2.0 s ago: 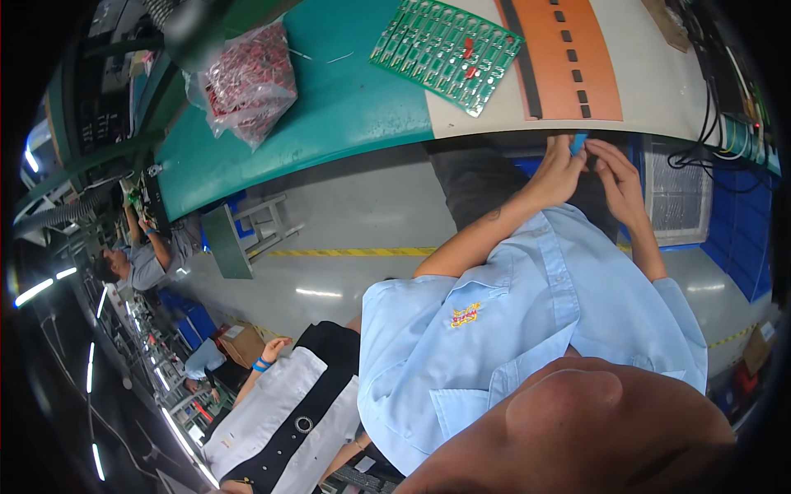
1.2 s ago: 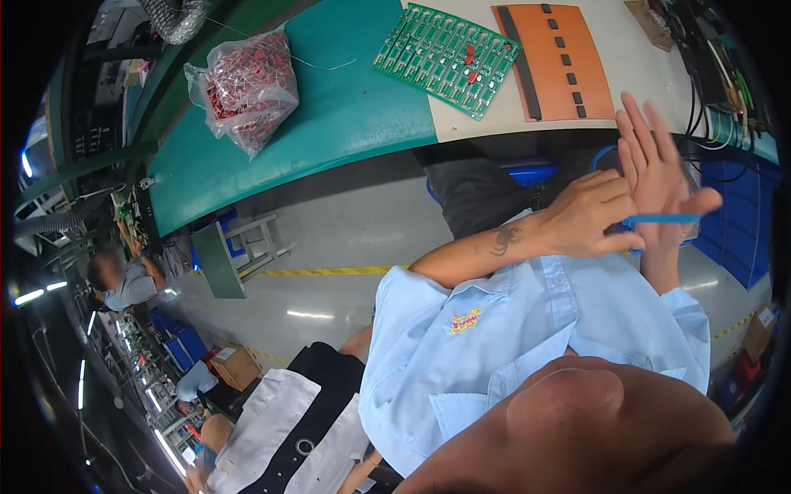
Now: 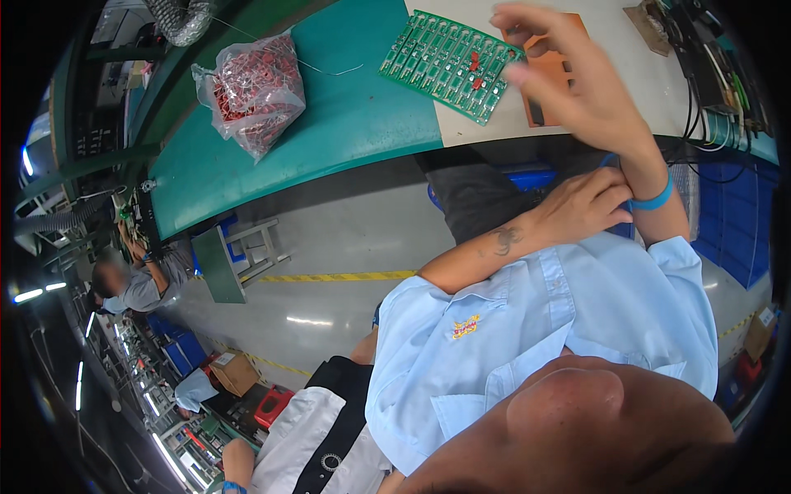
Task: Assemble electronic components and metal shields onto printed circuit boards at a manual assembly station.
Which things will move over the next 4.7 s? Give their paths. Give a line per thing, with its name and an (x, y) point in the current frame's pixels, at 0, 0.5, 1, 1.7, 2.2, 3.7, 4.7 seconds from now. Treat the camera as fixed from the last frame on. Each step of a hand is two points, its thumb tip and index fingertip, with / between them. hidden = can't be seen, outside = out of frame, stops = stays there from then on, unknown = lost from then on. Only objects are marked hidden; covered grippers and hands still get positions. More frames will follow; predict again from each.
green circuit board panel: (451, 64) (446, 65) (458, 59) (545, 59) (537, 61) (598, 75) (564, 55)
small red capacitor: (477, 83) (477, 83) (527, 73) (621, 65) hidden hidden hidden
left hand: (620, 218)/(624, 195) (413, 76)/(385, 53) (406, 71)/(379, 53) (489, 122)/(462, 85) (473, 119)/(442, 84) (576, 170)/(510, 91) (558, 161)/(486, 78)
right hand: (506, 80)/(492, 19) (499, 117)/(483, 40) (513, 115)/(483, 18) (630, 87)/(622, 53) (647, 61)/(642, 62) (652, 146)/(643, 125) (582, 132)/(574, 125)

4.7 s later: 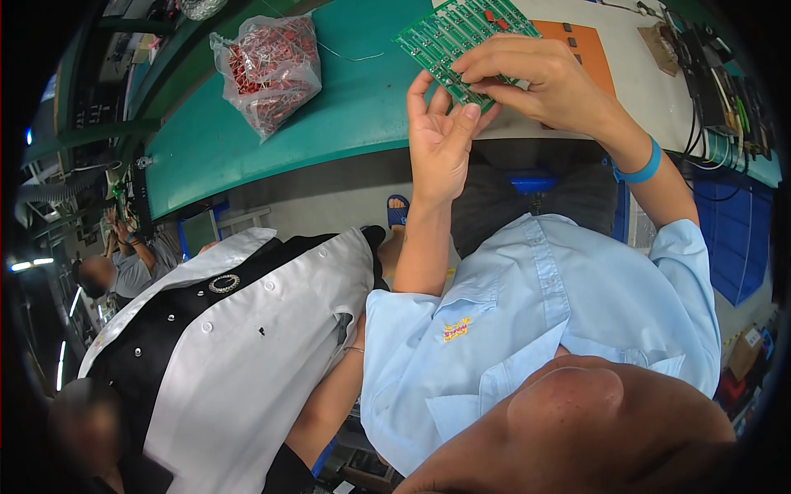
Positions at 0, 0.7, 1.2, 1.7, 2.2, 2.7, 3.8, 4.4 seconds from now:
green circuit board panel: (470, 44) (476, 43) (483, 38) (483, 40) (485, 42) (496, 50) (485, 48) (494, 56)
left hand: (474, 109)/(430, 65) (485, 108)/(436, 62) (490, 105)/(443, 59) (487, 102)/(443, 58) (470, 109)/(428, 67) (480, 121)/(441, 73) (483, 113)/(444, 72) (519, 130)/(460, 87)
right hand: (487, 89)/(474, 81) (498, 89)/(475, 75) (499, 91)/(481, 77) (491, 94)/(474, 84) (505, 97)/(485, 86) (548, 41)/(550, 7) (526, 69)/(520, 56) (540, 103)/(529, 85)

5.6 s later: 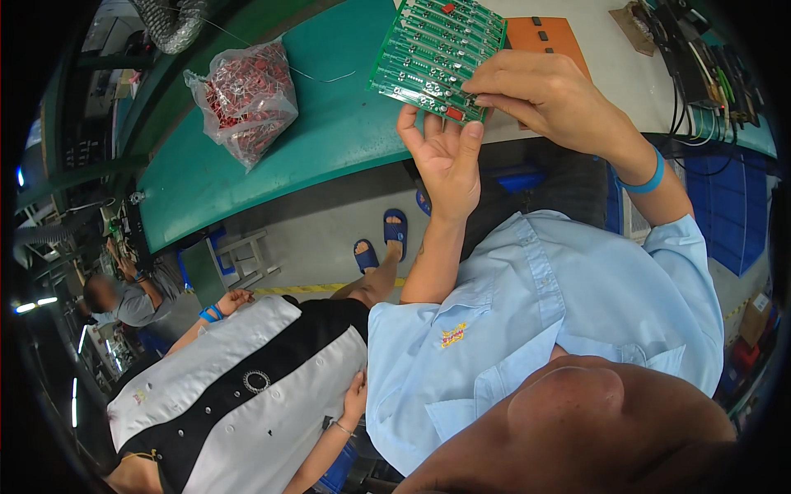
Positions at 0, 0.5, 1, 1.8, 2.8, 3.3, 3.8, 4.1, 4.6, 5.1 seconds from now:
green circuit board panel: (440, 54) (437, 54) (464, 57) (478, 55) (483, 60) (458, 60) (511, 97) (496, 122) (421, 108) (449, 110)
small red capacitor: hidden hidden hidden (489, 110) (486, 127) stops
small red capacitor: (449, 7) (449, 7) (449, 7) (449, 7) (508, 22) hidden hidden hidden hidden (533, 61)
left hand: (477, 128)/(411, 93) (476, 128)/(412, 91) (501, 138)/(433, 94) (503, 145)/(436, 93) (488, 157)/(424, 106) (487, 152)/(412, 106) (416, 162)/(435, 97) (465, 142)/(470, 107) (426, 134)/(411, 100) (460, 140)/(441, 99)
right hand: (494, 103)/(480, 89) (487, 103)/(469, 89) (513, 112)/(497, 96) (521, 120)/(505, 104) (513, 31)/(504, 10) (543, 43)/(529, 43) (549, 50)/(543, 56) (525, 61)/(524, 70) (517, 48)/(518, 53) (532, 68)/(521, 58)

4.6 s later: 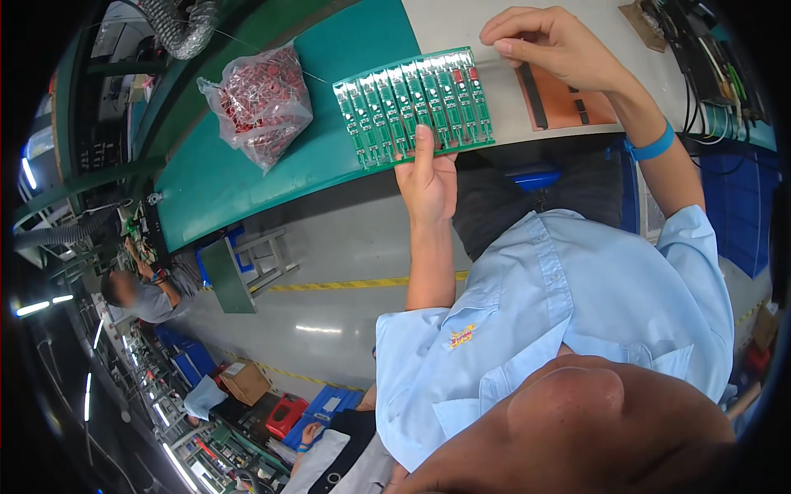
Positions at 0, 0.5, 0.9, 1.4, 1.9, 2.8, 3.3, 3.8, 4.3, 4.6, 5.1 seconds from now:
green circuit board panel: (414, 107) (437, 108) (439, 111) (441, 114) (444, 118) (447, 117) (441, 115) (402, 143) (386, 184) (392, 202) (387, 188)
clear bag of red capacitors: (261, 101) (261, 101) (261, 101) (261, 101) (261, 101) (261, 101) (261, 101) (261, 101) (270, 110) (277, 110) (280, 102)
small red capacitor: hidden (508, 58) hidden hidden hidden hidden hidden hidden (421, 134) stops
left hand: (419, 131)/(405, 101) (448, 134)/(430, 99) unknown
right hand: (496, 48)/(497, 52) (506, 65)/(495, 57) (510, 92)/(498, 75) (501, 90)/(490, 73) (499, 91)/(493, 75) (504, 101)/(499, 83) (509, 109)/(482, 81) (446, 100)/(409, 78) (255, 104)/(266, 91) (265, 122)/(263, 111) (269, 117)/(267, 108)

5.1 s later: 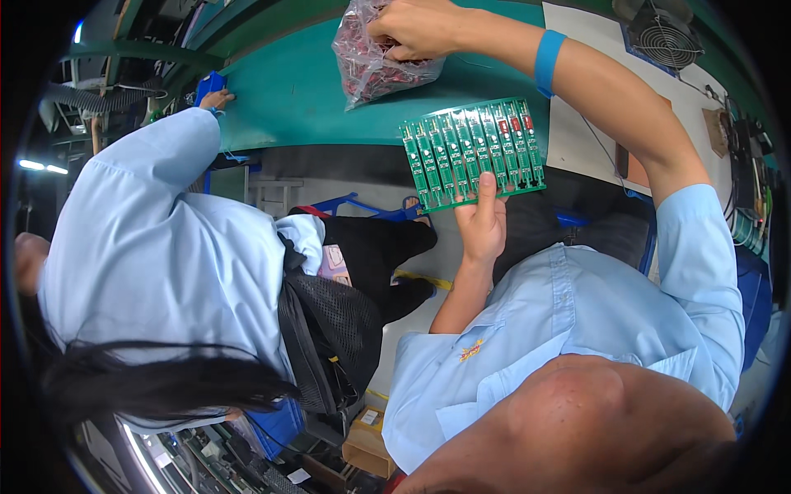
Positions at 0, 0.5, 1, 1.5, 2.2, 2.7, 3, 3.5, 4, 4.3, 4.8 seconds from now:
green circuit board panel: (473, 153) (442, 110) (447, 46) (495, 40) (520, 58) (524, 90) (520, 99) (517, 105) (517, 113) (515, 118) (512, 124)
clear bag of red capacitors: (384, 51) (373, 46) (355, 48) stops
small red capacitor: hidden hidden hidden hidden hidden (557, 60) (554, 78) (551, 83) (552, 94) (550, 98) (548, 106)
left hand: (485, 178)/(471, 148) (452, 133)/(439, 109) (459, 63)/(444, 45) (503, 59)/(489, 37) (530, 76)/(517, 53) (538, 111)/(523, 83) (534, 121)/(518, 91) (531, 129)/(515, 98) (531, 136)/(515, 105) (530, 141)/(515, 110) (527, 146)/(513, 116)
right hand: (389, 51)/(390, 43) (367, 21)/(368, 21) outside outside/(534, 0) (553, 10)/(548, 9) (564, 67)/(556, 55) (558, 85)/(551, 71) (556, 89)/(550, 76) (557, 99)/(551, 86) (554, 105)/(552, 92) (550, 112)/(548, 99)

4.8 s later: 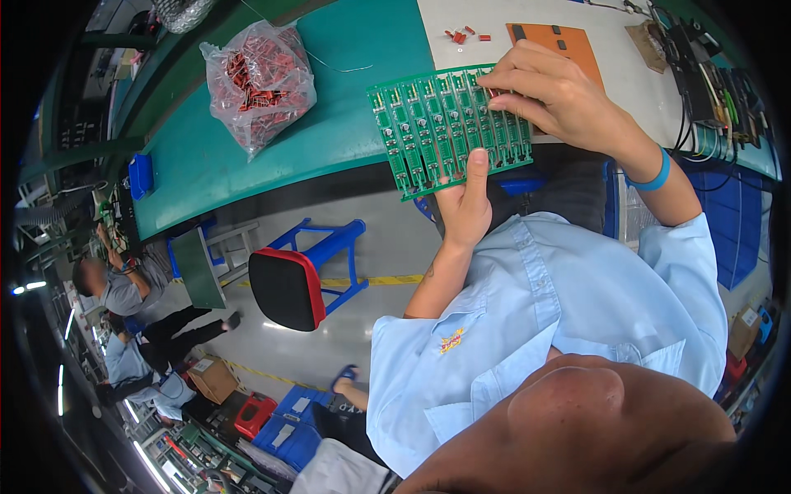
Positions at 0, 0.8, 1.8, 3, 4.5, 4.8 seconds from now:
green circuit board panel: (451, 128) (445, 131) (424, 128) hidden (450, 127) (444, 126)
small red capacitor: (493, 93) (471, 106) (467, 96) stops
small red capacitor: (484, 37) (484, 37) (480, 40) (478, 92) (457, 98) (457, 98)
left hand: (477, 153)/(450, 118) (464, 157)/(441, 122) (441, 155)/(415, 124) unknown
right hand: (499, 103)/(491, 86) (494, 135)/(477, 105) (492, 38)/(486, 28) (494, 97)/(481, 85) (487, 92)/(476, 70) (475, 27)/(471, 17)

